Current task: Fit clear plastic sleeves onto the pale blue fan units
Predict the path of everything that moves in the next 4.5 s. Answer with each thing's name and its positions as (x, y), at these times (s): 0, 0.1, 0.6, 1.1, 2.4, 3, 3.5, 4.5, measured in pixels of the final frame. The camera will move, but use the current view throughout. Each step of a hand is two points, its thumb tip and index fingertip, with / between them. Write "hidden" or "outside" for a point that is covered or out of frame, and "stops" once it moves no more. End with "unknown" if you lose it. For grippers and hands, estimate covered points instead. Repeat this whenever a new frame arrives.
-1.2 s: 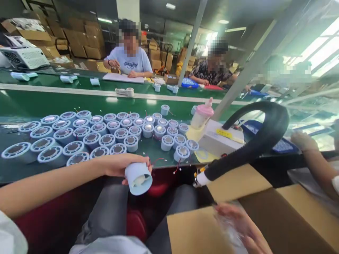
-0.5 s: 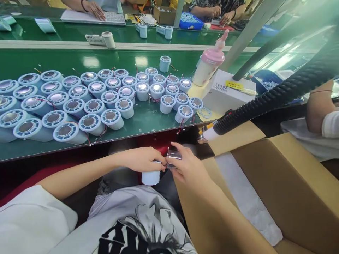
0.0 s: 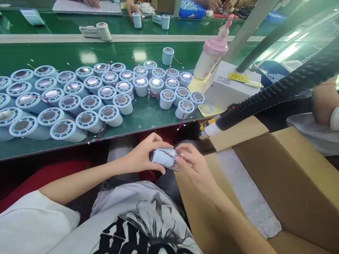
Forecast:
pale blue fan unit: (164, 157) (165, 159) (167, 159) (169, 166) (186, 154) (182, 166) (180, 169) (179, 166)
clear plastic sleeve: (172, 160) (172, 162) (173, 161) (175, 167) (190, 156) (188, 168) (186, 171) (183, 168)
left hand: (168, 173)/(172, 148) (165, 176)/(174, 151) (166, 171)/(173, 147) (162, 183)/(177, 151) (179, 166)/(192, 142) (169, 183)/(192, 152) (167, 185)/(190, 154) (172, 181)/(185, 153)
right hand: (177, 156)/(176, 166) (178, 155)/(179, 166) (174, 175)/(174, 156) (178, 180)/(179, 158) (189, 170)/(197, 153) (194, 177)/(194, 159) (198, 164)/(190, 166) (198, 174)/(182, 159)

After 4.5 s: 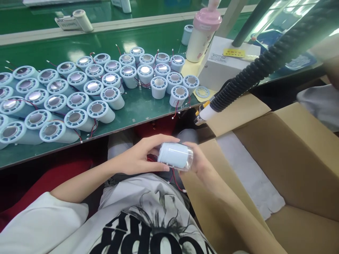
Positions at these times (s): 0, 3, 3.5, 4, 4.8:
bunch of thin clear plastic wrap: hidden hidden hidden (272, 159) (258, 151)
right hand: (193, 161)/(178, 148) outside (260, 151)/(261, 151) (273, 153)/(272, 153) (255, 151)/(255, 153)

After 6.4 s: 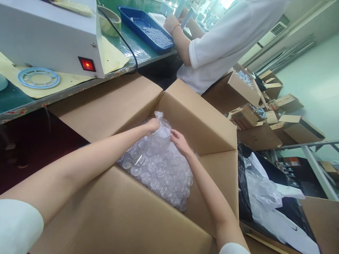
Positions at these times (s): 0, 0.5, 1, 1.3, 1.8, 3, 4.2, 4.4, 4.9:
bunch of thin clear plastic wrap: (163, 128) (169, 128) (167, 136) (171, 141) (166, 135) (174, 142) (167, 138) (169, 138) (168, 143)
left hand: (167, 125)/(164, 127) (171, 136)/(167, 133) (166, 137)/(164, 136) (168, 148)/(167, 143) (168, 138)/(164, 138) (170, 152)/(169, 149) (168, 139)/(166, 137) (169, 140)/(166, 139) (166, 141)/(163, 140)
right hand: (169, 133)/(168, 132) (175, 128)/(174, 128) (177, 147)/(178, 147) (175, 143)/(176, 144) (169, 146)/(168, 146) (171, 143)/(171, 144) (167, 151)/(167, 151) (164, 158)/(165, 158) (176, 145)/(176, 146)

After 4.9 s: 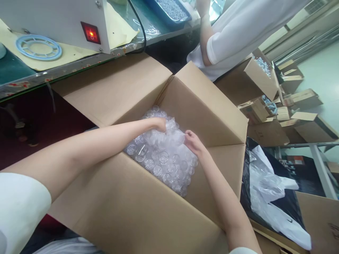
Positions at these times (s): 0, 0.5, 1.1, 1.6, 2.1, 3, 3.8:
bunch of thin clear plastic wrap: (173, 132) (170, 125) (170, 120) (179, 132) (177, 125) (173, 133) (176, 132)
left hand: (170, 129)/(167, 129) (173, 121)/(170, 123) (171, 122)/(170, 122) (173, 139)/(174, 135) (175, 126)/(175, 128) (172, 128)/(171, 129) (176, 127)/(174, 128)
right hand: (181, 134)/(180, 136) (183, 137)/(182, 138) (169, 156)/(170, 155) (178, 139)/(180, 138) (174, 148)/(174, 148) (181, 149)/(182, 149) (192, 140)/(192, 141)

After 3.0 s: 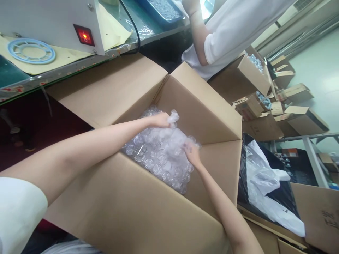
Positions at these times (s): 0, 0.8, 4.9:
bunch of thin clear plastic wrap: (172, 131) (174, 129) (175, 157)
right hand: (180, 146)/(181, 147) (190, 137)/(191, 138) (184, 155)/(189, 158)

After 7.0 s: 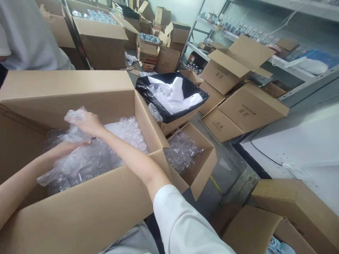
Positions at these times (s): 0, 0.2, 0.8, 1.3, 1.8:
bunch of thin clear plastic wrap: (71, 145) (78, 147) (79, 155) (80, 144) (88, 145)
right hand: (69, 119)/(73, 116) (89, 121)/(88, 121) (76, 136)/(86, 137) (87, 127)/(93, 136) (97, 131)/(99, 135)

